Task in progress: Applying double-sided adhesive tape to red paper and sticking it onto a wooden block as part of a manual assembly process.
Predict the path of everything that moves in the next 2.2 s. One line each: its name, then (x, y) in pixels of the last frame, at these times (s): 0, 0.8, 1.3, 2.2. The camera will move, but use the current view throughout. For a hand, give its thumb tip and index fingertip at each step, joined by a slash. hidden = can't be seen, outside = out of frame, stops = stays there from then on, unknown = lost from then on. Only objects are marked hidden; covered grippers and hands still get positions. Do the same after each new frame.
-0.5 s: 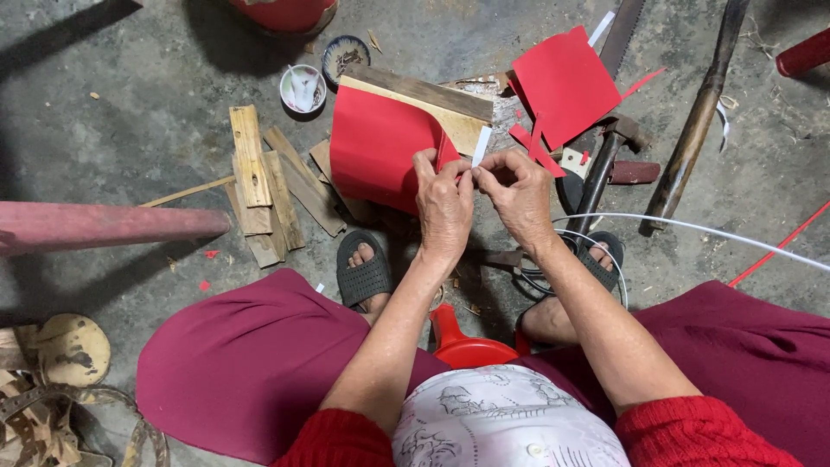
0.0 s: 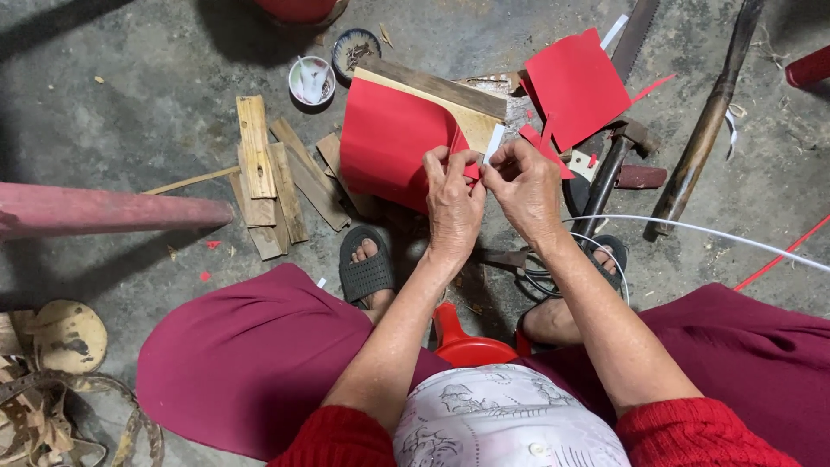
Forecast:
left hand: (481, 180)/(473, 157) (477, 173)/(474, 168) (477, 174)/(476, 167) (479, 173)/(477, 174)

